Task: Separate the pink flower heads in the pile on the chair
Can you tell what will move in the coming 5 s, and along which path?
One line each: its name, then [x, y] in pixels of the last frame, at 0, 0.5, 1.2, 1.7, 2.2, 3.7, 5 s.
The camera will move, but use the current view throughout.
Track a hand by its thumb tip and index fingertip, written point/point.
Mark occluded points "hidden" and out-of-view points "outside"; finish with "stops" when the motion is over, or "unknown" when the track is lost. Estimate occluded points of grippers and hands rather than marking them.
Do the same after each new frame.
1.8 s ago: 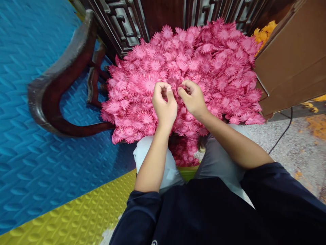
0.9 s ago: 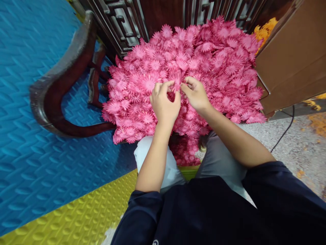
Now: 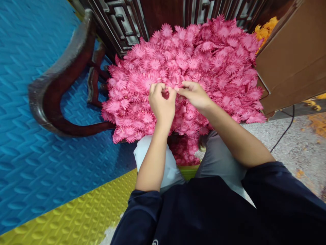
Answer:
pink flower head stack: [174, 85] [175, 88] [183, 89] [178, 82] [179, 80] [174, 86] [178, 86]
left hand: [171, 86]/[168, 93] [166, 86]/[165, 93] [180, 90]/[179, 99] [175, 82]/[172, 94] [178, 86]/[176, 92] [174, 89]/[174, 90] [174, 91]/[176, 90]
right hand: [172, 89]/[176, 92] [175, 92]/[181, 94] [183, 86]/[190, 90] [181, 83]/[187, 87] [181, 83]/[184, 87] [177, 86]/[177, 88] [180, 83]/[182, 90]

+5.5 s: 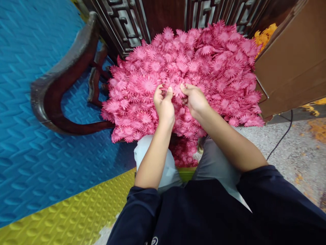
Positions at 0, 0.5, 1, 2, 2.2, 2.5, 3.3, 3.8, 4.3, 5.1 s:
pink flower head stack: [176, 89] [174, 85] [174, 85] [177, 88] [217, 68] [187, 86] [171, 88] [169, 84] [174, 84] [176, 86]
pink flower head: hidden hidden hidden hidden [149, 88] [153, 82] hidden hidden hidden hidden
left hand: [167, 84]/[169, 88] [175, 90]/[173, 92] [175, 87]/[173, 90] [173, 86]/[172, 87] [151, 89]/[152, 88] [156, 83]/[149, 78] [168, 84]/[163, 80] [166, 84]/[161, 80] [174, 86]/[175, 91] [180, 88]/[176, 89]
right hand: [178, 81]/[182, 91] [177, 89]/[179, 91] [176, 87]/[176, 89] [181, 78]/[185, 90] [215, 63]/[212, 74] [187, 75]/[193, 86] [173, 92]/[178, 94] [176, 88]/[176, 90] [176, 86]/[181, 89] [177, 89]/[182, 89]

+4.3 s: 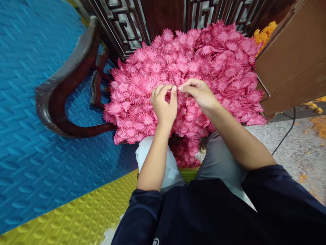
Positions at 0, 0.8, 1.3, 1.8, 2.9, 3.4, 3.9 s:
left hand: [175, 87]/[176, 92] [181, 88]/[177, 90] [180, 87]/[178, 89] [178, 85]/[179, 88] [172, 84]/[173, 93] [161, 83]/[166, 94] unknown
right hand: [177, 87]/[182, 90] [179, 90]/[183, 90] [179, 87]/[182, 90] [182, 81]/[182, 86] [176, 86]/[178, 90] [178, 88]/[178, 89] [179, 81]/[183, 89]

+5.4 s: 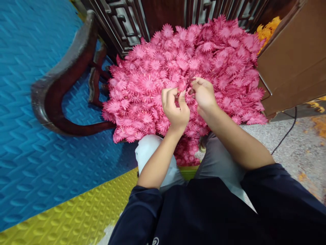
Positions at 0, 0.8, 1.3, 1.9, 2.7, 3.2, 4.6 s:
pink flower head stack: [187, 84] [189, 80] [182, 82] [180, 86] [176, 80] [177, 81] [176, 87]
pink flower head: [180, 90] [176, 90] [146, 87] hidden hidden hidden hidden
left hand: [183, 91]/[182, 98] [164, 88]/[167, 93] [149, 79]/[148, 80] [148, 79]/[140, 74] [180, 87]/[177, 86] [179, 87]/[179, 86] [172, 84]/[171, 91]
right hand: [190, 78]/[187, 82] [195, 73]/[192, 75] [188, 76]/[186, 79] [186, 79]/[187, 84] [180, 83]/[179, 84] [179, 84]/[179, 85] [180, 88]/[180, 88]

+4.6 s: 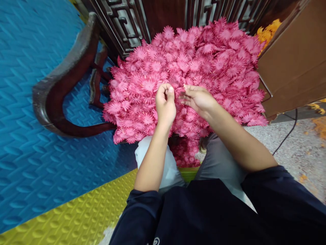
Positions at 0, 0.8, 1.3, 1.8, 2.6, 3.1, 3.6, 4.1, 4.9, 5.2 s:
left hand: [173, 86]/[172, 92] [182, 84]/[174, 89] [175, 88]/[172, 92] [174, 84]/[170, 92] [178, 89]/[176, 84] [183, 89]/[180, 87] [182, 88]/[180, 86] [179, 87]/[180, 87] [176, 91]/[179, 89] [177, 91]/[181, 91]
right hand: [181, 89]/[181, 90] [183, 81]/[186, 86] [173, 85]/[181, 89] [178, 88]/[183, 88] [183, 87]/[187, 88] [183, 82]/[184, 85] [182, 86]/[183, 87] [180, 88]/[183, 88] [181, 84]/[186, 86] [184, 88]/[186, 87]

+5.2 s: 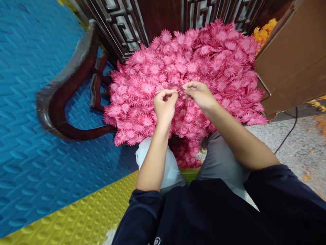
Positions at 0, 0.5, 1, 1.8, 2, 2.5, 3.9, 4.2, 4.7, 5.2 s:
pink flower head stack: [179, 90] [179, 86] [176, 88] [175, 92] [175, 92] [192, 79] [178, 88] [177, 84] [177, 86] [178, 87]
pink flower head: hidden hidden hidden [162, 91] [163, 91] [142, 90] hidden hidden hidden hidden
left hand: [175, 93]/[178, 93] [179, 89]/[182, 91] [173, 89]/[175, 93] [151, 90]/[154, 92] [153, 91]/[157, 93] [133, 89]/[138, 90] [180, 91]/[178, 91] [182, 91]/[178, 90] [178, 90]/[176, 93] [178, 88]/[177, 92]
right hand: [182, 89]/[183, 88] [183, 87]/[184, 87] [175, 88]/[181, 90] [182, 89]/[178, 91] [184, 89]/[181, 91] [198, 79]/[194, 80] [176, 90]/[179, 92] [177, 87]/[178, 90] [177, 89]/[178, 90] [180, 80]/[178, 88]

